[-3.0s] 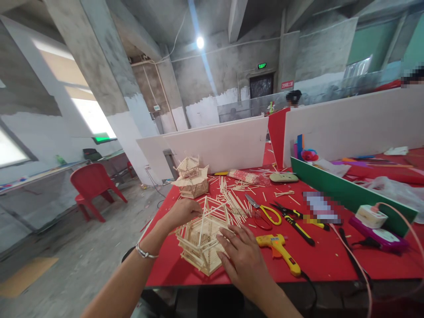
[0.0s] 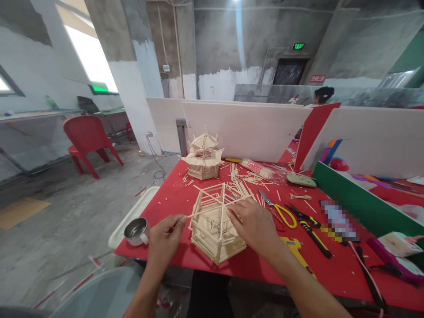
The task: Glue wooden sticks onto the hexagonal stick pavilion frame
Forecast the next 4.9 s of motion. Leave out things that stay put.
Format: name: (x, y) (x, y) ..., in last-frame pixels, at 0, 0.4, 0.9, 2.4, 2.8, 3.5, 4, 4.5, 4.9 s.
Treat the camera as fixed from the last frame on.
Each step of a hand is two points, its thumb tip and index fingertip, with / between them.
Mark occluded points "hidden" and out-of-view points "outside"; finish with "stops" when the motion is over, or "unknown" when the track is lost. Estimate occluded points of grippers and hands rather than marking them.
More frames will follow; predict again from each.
yellow hot glue gun: (292, 245) (292, 245) (290, 245) (268, 198) (252, 194) (248, 194) stops
left hand: (184, 219)/(186, 221) (185, 218)/(186, 224) (188, 214)/(188, 210) (209, 209)/(209, 213) stops
right hand: (230, 211)/(228, 212) (237, 213)/(233, 211) (300, 247)/(303, 243) (258, 213)/(272, 204) (251, 206)/(260, 198) stops

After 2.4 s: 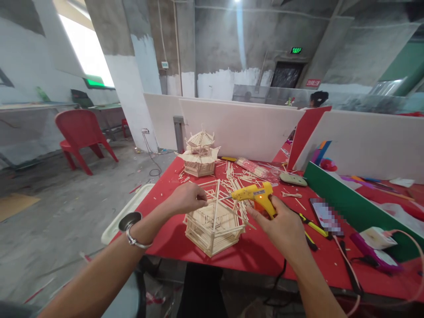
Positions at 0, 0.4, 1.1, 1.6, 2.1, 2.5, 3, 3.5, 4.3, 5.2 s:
yellow hot glue gun: (260, 193) (245, 190) (241, 189) (240, 190) (241, 189) (241, 189) (241, 190) (242, 190) (223, 200) (210, 199)
left hand: (204, 203)/(203, 207) (205, 204)/(204, 207) (205, 204)/(204, 206) (205, 203)/(204, 206) (205, 204)/(204, 206) (205, 204)/(204, 206) (205, 203)/(204, 206) (206, 204)/(204, 206) (205, 198)/(206, 201) (202, 193)/(200, 196)
right hand: (250, 207)/(263, 199) (243, 201)/(252, 193) (242, 201)/(249, 192) (242, 202)/(248, 191) (242, 202)/(248, 192) (243, 202)/(249, 192) (243, 202)/(249, 192) (243, 201)/(249, 192) (227, 211)/(231, 200) (215, 212)/(219, 199)

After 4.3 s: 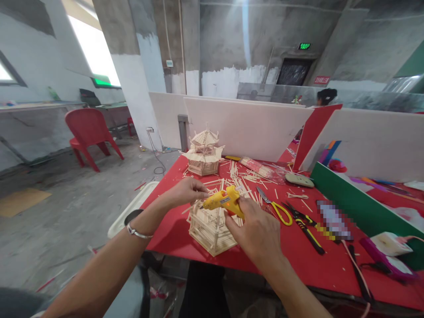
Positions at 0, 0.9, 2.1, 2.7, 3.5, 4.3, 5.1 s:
yellow hot glue gun: (227, 200) (215, 198) (217, 197) (218, 195) (217, 196) (217, 197) (223, 199)
left hand: (209, 197)/(209, 200) (205, 192)/(204, 195) (204, 191)/(203, 194) (205, 191)/(204, 194) (207, 190)/(205, 194) (209, 192)/(207, 195) (210, 194)/(208, 196)
right hand: (231, 211)/(235, 199) (219, 211)/(223, 198) (217, 209)/(224, 202) (220, 208)/(226, 200) (223, 209)/(225, 198) (223, 209)/(225, 198) (226, 212)/(231, 200)

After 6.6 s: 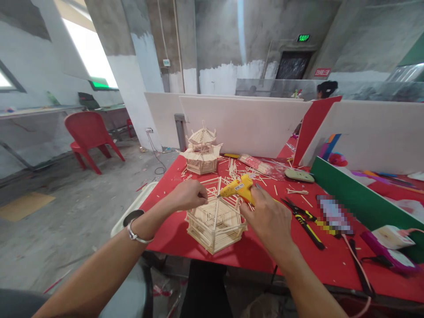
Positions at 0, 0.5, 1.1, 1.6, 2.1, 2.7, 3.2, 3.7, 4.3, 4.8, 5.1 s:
yellow hot glue gun: (242, 187) (242, 187) (243, 188) (245, 187) (244, 187) (243, 188) (243, 188) (245, 186) (248, 186) (272, 203) (294, 221)
left hand: (204, 202)/(203, 206) (204, 201)/(204, 206) (206, 202)/(205, 205) (205, 201)/(205, 205) (205, 202)/(204, 205) (205, 201)/(204, 204) (205, 201)/(205, 204) (205, 202)/(205, 205) (203, 194)/(202, 198) (191, 237)/(189, 239) (218, 261)/(211, 269)
right hand: (248, 200)/(250, 191) (249, 200)/(251, 191) (249, 201)/(251, 192) (244, 198)/(254, 190) (244, 198)/(253, 191) (243, 198)/(252, 191) (242, 198)/(252, 190) (243, 197)/(253, 189) (248, 196)/(255, 189) (269, 217)/(264, 216) (296, 240)/(279, 236)

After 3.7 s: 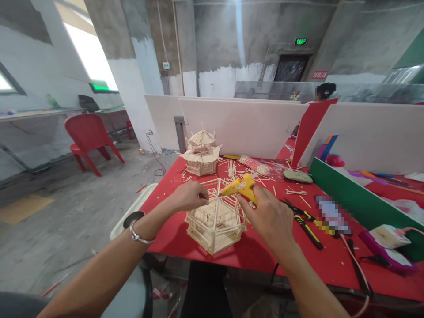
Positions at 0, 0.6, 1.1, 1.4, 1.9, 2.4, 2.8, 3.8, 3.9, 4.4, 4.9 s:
yellow hot glue gun: (244, 187) (247, 187) (270, 204) (291, 220) (310, 236) (308, 242) (340, 276) (301, 246) (304, 244) (295, 220) (344, 256)
left hand: (205, 203)/(205, 206) (202, 195)/(202, 198) (191, 237)/(189, 239) (218, 260)/(211, 269) (291, 273)/(277, 253) (316, 280)/(300, 264) outside/(309, 289) (293, 282)/(287, 271) (297, 277)/(290, 267) (298, 249)/(290, 236) outside/(337, 280)
right hand: (242, 197)/(252, 190) (247, 197)/(253, 190) (267, 217)/(263, 216) (293, 238)/(277, 235) (321, 260)/(290, 256) (304, 271)/(287, 244) outside/(303, 277) (305, 261)/(296, 259) (306, 260)/(296, 257) (298, 242)/(286, 231) (341, 293)/(315, 258)

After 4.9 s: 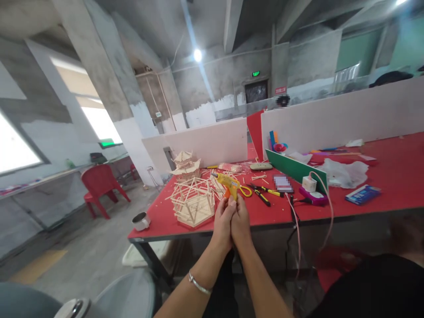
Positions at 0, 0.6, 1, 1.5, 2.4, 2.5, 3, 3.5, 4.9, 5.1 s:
yellow hot glue gun: (231, 185) (210, 187) (207, 188) (206, 189) (203, 195) (203, 195) (206, 195) (208, 194) (219, 185) (218, 185)
left hand: (235, 202)/(233, 198) (213, 201)/(215, 195) (209, 203)/(213, 198) (206, 208)/(209, 203) (200, 212)/(204, 208) (201, 212)/(205, 208) (203, 212)/(204, 208) (207, 211)/(209, 208) (210, 202)/(213, 198) (209, 201)/(211, 196)
right hand: (229, 200)/(228, 194) (212, 203)/(215, 192) (209, 210)/(211, 195) (207, 211)/(211, 199) (201, 216)/(204, 204) (201, 216)/(204, 205) (203, 216)/(207, 205) (206, 214)/(207, 205) (214, 201)/(217, 198) (214, 201)/(216, 197)

